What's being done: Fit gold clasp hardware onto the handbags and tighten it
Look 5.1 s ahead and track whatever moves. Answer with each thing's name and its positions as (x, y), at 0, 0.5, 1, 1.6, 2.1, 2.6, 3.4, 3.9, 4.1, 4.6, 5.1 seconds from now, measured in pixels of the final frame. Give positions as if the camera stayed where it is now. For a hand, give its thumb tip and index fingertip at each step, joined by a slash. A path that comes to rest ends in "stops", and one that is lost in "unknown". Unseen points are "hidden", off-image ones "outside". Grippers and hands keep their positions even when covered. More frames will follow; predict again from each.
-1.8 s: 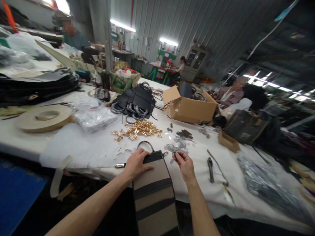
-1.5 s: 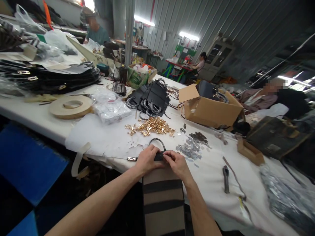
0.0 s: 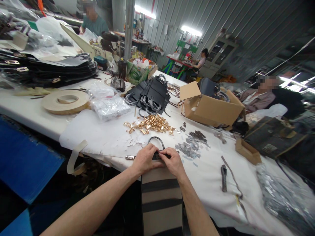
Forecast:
tan and black striped handbag panel: (161, 196) (161, 195) (161, 196) (162, 192) (164, 191) (164, 193) (164, 190) (164, 192) (164, 191) (163, 192) (164, 190)
small silver slotted washer: hidden hidden hidden hidden (197, 163) (191, 160) (176, 155) (173, 155) (171, 154) stops
left hand: (164, 163)/(159, 153) (158, 160)/(158, 156) (157, 159)/(158, 157) (157, 159)/(158, 157) (158, 160)/(158, 155) (172, 163)/(169, 156) (172, 158)/(169, 158) (174, 162)/(169, 155) (172, 162)/(169, 155) (170, 160)/(169, 155) (173, 161)/(171, 154)
right hand: (160, 154)/(159, 155) (160, 154)/(160, 155) (161, 154)/(159, 155) (167, 156)/(163, 152) (200, 164)/(199, 163) (191, 162)/(190, 159) (178, 157)/(176, 154) (174, 156)/(172, 155) (172, 156)/(171, 155) (170, 154)/(172, 152) (196, 157)/(194, 156)

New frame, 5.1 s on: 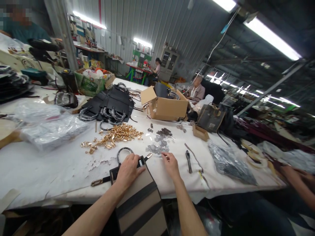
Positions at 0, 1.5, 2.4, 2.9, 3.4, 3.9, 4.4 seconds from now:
tan and black striped handbag panel: (138, 202) (131, 215) (133, 213) (132, 212) (133, 209) (137, 205) (138, 204)
black-handled metal hand tool: (189, 162) (189, 162) (189, 162) (189, 162) (189, 162) (190, 162) (172, 158)
small silver slotted washer: (162, 154) (117, 175) (114, 175) (114, 176) (115, 178) hidden hidden
left hand: (143, 167)/(140, 162) (117, 179)/(117, 177) (118, 184)/(115, 175) (117, 184)/(115, 173) (118, 182)/(115, 172) (121, 181)/(131, 169) (140, 177)/(143, 168)
right hand: (162, 155)/(161, 154) (120, 173)/(120, 172) (117, 174)/(115, 175) (116, 174)/(114, 174) (134, 166)/(134, 160) (186, 160)/(188, 160) (171, 150)/(168, 155)

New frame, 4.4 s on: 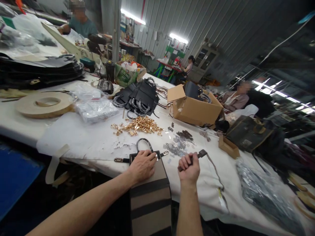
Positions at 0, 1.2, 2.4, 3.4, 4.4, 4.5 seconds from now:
black-handled metal hand tool: (192, 161) (162, 148) (161, 147) (166, 153) (163, 161) (163, 159)
left hand: (156, 168)/(160, 161) (156, 169)/(157, 160) (156, 170)/(156, 165) (157, 171)/(156, 165) (148, 160)/(150, 157) (147, 160)/(150, 157)
right hand: (194, 152)/(189, 157) (161, 139)/(161, 149) (158, 136)/(161, 146) (164, 143)/(166, 153) (170, 152)/(165, 162) (168, 150)/(164, 161)

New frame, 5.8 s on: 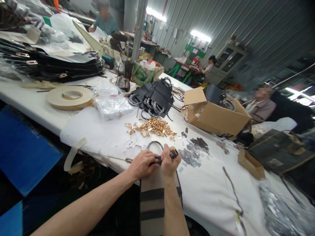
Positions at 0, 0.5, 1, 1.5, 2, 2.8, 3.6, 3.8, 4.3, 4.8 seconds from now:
black-handled metal hand tool: (168, 157) (169, 160) (173, 164) (172, 172) (160, 154) (167, 151) (166, 162) (174, 165) (176, 174) (159, 174)
right hand: (166, 146)/(167, 157) (173, 150)/(172, 161) (175, 152)/(175, 164) (173, 161)/(170, 172) (155, 145)/(157, 155) (163, 139)/(166, 149) (167, 151)/(167, 162) (173, 154)/(172, 165) (184, 162)/(180, 175) (164, 165)/(160, 177)

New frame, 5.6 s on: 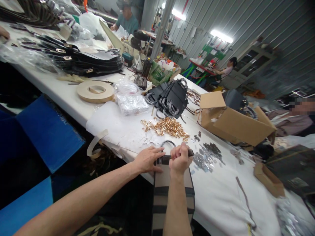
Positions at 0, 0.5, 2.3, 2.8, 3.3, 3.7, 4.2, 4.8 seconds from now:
loose strip of cream tape: (94, 144) (94, 144) (94, 144) (97, 136) (95, 157) (94, 156) (92, 192) (72, 206)
left hand: (162, 173)/(166, 155) (162, 173)/(166, 157) (166, 175)/(167, 158) (99, 132)/(97, 128) (101, 135)/(100, 137) (91, 139)/(91, 142) (65, 162)/(72, 160) (59, 187)/(69, 178)
right hand: (185, 144)/(182, 156) (176, 146)/(174, 157) unknown

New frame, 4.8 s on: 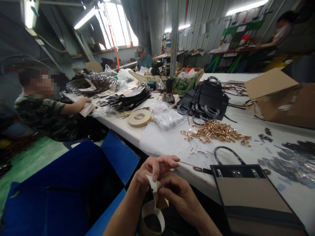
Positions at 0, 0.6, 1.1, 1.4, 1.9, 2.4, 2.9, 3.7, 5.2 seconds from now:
loose strip of cream tape: (154, 206) (158, 184) (180, 206) (226, 198) (229, 200) (203, 222) (183, 182) (185, 181) (205, 200)
small torn piece of tape: hidden hidden hidden hidden hidden (257, 224) (264, 173) (257, 170) (263, 174)
left hand: (155, 181)/(151, 180) (152, 158)/(154, 162) (217, 185)/(213, 169) (229, 194)/(234, 181) (235, 198)/(237, 207) (244, 201)/(238, 208) (238, 196)/(237, 199) (235, 192)/(235, 196) (226, 194)/(231, 173)
right hand: (160, 189)/(159, 190) (175, 193)/(176, 200) (231, 209)/(227, 200) (244, 206)/(236, 189) (245, 204)/(239, 203) (269, 235)/(258, 231) (266, 172)/(265, 174) (257, 172)/(257, 173) (248, 190)/(237, 178)

